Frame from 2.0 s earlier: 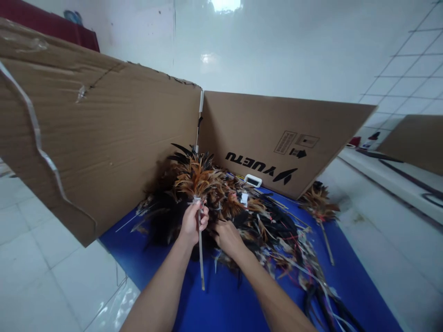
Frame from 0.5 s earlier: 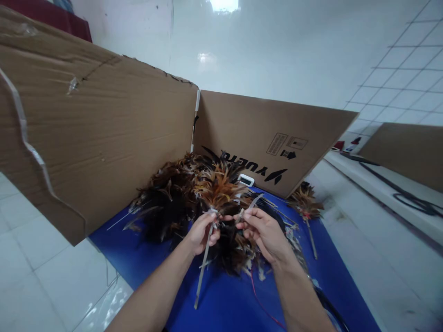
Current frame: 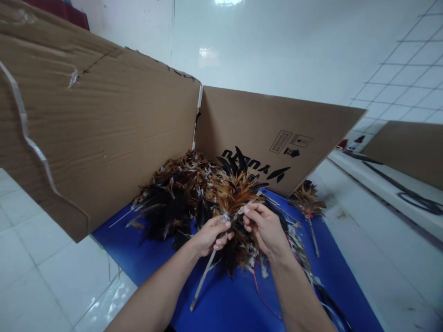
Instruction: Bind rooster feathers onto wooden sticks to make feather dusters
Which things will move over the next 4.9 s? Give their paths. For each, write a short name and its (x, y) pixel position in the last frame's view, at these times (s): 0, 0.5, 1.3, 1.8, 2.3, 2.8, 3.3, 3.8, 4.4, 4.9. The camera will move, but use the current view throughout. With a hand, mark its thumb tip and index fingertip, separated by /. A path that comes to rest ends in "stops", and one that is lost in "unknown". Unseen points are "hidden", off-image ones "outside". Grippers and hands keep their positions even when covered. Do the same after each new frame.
feather duster on wooden stick: (229, 211) (227, 212) (229, 212) (233, 212) (241, 215) (280, 205) (314, 207) (314, 209) (230, 222) (219, 211)
left hand: (232, 223)/(229, 226) (231, 223)/(230, 226) (223, 213)/(229, 224) (231, 221)/(232, 219) (233, 225)/(233, 214) (256, 261)/(257, 253) (252, 257)/(252, 264) (244, 238)/(246, 244) (228, 219)/(236, 229) (220, 209)/(220, 217)
right hand: (243, 209)/(247, 211) (245, 207)/(251, 210) (286, 233)/(288, 232) (233, 236)/(231, 238) (231, 231)/(229, 230) (267, 221)/(262, 219) (295, 223)/(287, 220) (295, 229)/(285, 225) (220, 244)/(220, 249) (220, 248)/(218, 253)

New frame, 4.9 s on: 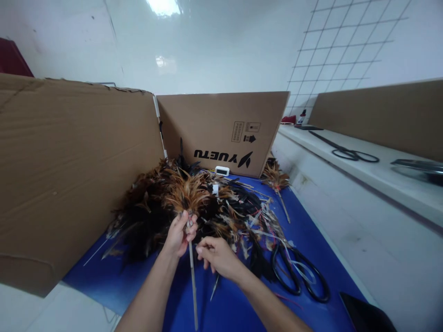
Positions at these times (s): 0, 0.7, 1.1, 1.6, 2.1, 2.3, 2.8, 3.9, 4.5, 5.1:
feather duster on wooden stick: (189, 214) (181, 211) (181, 209) (185, 211) (188, 214) (192, 217) (201, 220) (201, 220) (207, 221) (210, 222)
fluffy brown feather tuft: hidden (213, 253) (213, 253) (209, 254) (212, 241) (217, 235) (213, 232) (210, 224) (215, 225) (216, 224)
left hand: (188, 211)/(191, 219) (181, 209)/(182, 219) (180, 210)/(181, 220) (184, 211)/(185, 221) (188, 212)/(190, 223) (192, 214)/(194, 225) (204, 220)/(205, 231) (206, 224)/(205, 228) (210, 228)/(212, 224) (215, 231)/(217, 230)
right hand: (198, 248)/(197, 253) (232, 275)/(216, 276) (236, 252)/(225, 254) (227, 267)/(215, 266) (220, 242)/(225, 247) (226, 231)/(233, 235) (221, 226)/(218, 222) (208, 227)/(211, 230) (215, 224)/(217, 225) (214, 228)/(213, 228)

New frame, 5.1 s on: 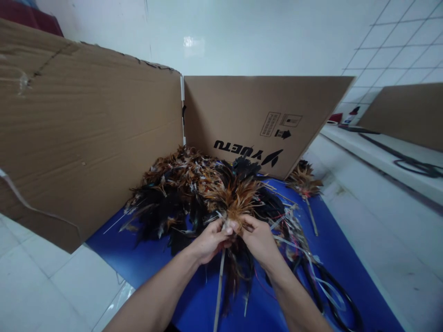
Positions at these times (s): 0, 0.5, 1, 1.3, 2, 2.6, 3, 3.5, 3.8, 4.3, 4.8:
feather duster on wooden stick: (229, 217) (228, 214) (217, 207) (221, 209) (236, 224) (238, 225) (227, 215) (215, 205) (214, 206) (216, 207) (229, 218)
small brown feather tuft: hidden hidden (233, 263) (243, 249) (246, 232) (247, 229) hidden hidden hidden hidden hidden
left hand: (235, 228)/(237, 227) (232, 224)/(233, 225) (221, 214)/(222, 215) (223, 216)/(224, 218) (236, 231)/(244, 235) (236, 234)/(240, 233) (228, 223)/(226, 225) (217, 214)/(215, 214) (216, 212)/(214, 213) (220, 213)/(219, 215) (236, 230)/(233, 229)
right hand: (233, 224)/(231, 224) (238, 224)/(237, 226) (232, 261)/(239, 270) (244, 252)/(245, 256) (257, 234)/(248, 235) (258, 229)/(251, 227) (285, 224)/(280, 221) (249, 235)/(245, 234) (238, 229)/(235, 226) (262, 224)/(267, 229) (270, 229)/(268, 228)

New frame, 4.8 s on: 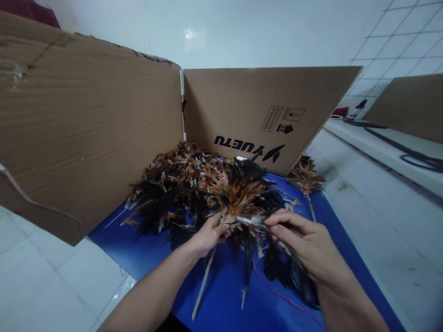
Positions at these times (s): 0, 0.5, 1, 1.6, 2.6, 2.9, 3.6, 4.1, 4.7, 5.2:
feather duster on wooden stick: (228, 213) (234, 220) (232, 219) (233, 225) (235, 217) (233, 217) (239, 216) (236, 219) (237, 227) (235, 232)
brown feather with white base: (253, 221) (237, 221) (234, 218) hidden hidden hidden hidden hidden hidden hidden
left hand: (234, 224)/(232, 223) (240, 233)/(238, 228) (242, 234)/(239, 228) (240, 231)/(237, 231) (236, 225)/(236, 228) (235, 224)/(237, 222) (235, 223)/(237, 223) (238, 233)/(241, 236) (241, 239)/(243, 239) (234, 237)/(234, 240)
right hand: (268, 223)/(266, 222) (246, 216)/(237, 222) (239, 212)/(231, 216) (233, 216)/(226, 222) (222, 217)/(225, 225) (223, 213)/(227, 223) (234, 214)/(229, 224) (233, 222)/(222, 226) (236, 228)/(222, 222) (235, 231)/(222, 225)

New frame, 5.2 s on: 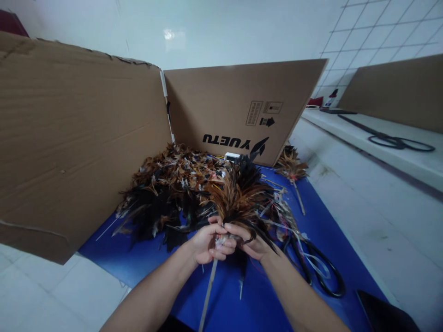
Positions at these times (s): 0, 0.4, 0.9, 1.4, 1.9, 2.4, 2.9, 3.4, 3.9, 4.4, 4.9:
feather duster on wooden stick: (227, 227) (225, 223) (225, 225) (223, 219) (201, 201) (200, 201) (213, 210) (223, 220) (225, 222) (227, 224) (229, 225)
dark feather with pale base: hidden hidden hidden hidden hidden (242, 207) (243, 214) (230, 226) (227, 228) hidden hidden
left hand: (226, 232)/(227, 235) (229, 235)/(226, 236) (227, 233)/(230, 235) (230, 232)/(222, 233) (209, 209)/(208, 211) (208, 207)/(206, 210) (221, 221)/(214, 222) (228, 230)/(223, 235) (226, 218)/(226, 233) (229, 219)/(231, 234) (232, 223)/(231, 236)
right hand: (226, 226)/(214, 222) (225, 226)/(214, 223) (227, 226)/(214, 223) (225, 225)/(220, 227) (270, 211)/(266, 208) (242, 210)/(240, 211) (255, 212)/(247, 210) (237, 221)/(227, 227) (234, 223)/(226, 229) (237, 223)/(230, 220) (234, 222)/(231, 211)

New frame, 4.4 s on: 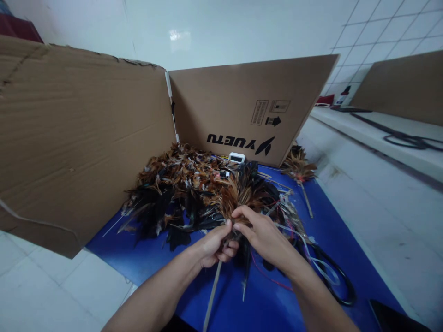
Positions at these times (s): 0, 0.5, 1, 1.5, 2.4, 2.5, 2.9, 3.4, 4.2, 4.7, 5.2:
feather duster on wooden stick: (230, 224) (232, 226) (235, 225) (224, 214) (252, 215) (251, 215) (245, 217) (238, 214) (215, 200) stops
left hand: (233, 219)/(235, 235) (236, 223)/(234, 237) (236, 227)/(236, 237) (227, 215)/(227, 229) (248, 223)/(255, 233) (245, 220)/(256, 234) (241, 221)/(247, 233) (239, 222)/(232, 228) (219, 203)/(214, 211) stops
right hand: (240, 224)/(233, 221) (238, 223)/(234, 212) (248, 208)/(250, 200) (230, 224)/(234, 238) (244, 207)/(234, 218) (245, 207)/(233, 216) (239, 210)/(231, 220) (245, 211)/(236, 210) (258, 207)/(254, 209) (252, 211)/(245, 207) (263, 218)/(258, 212)

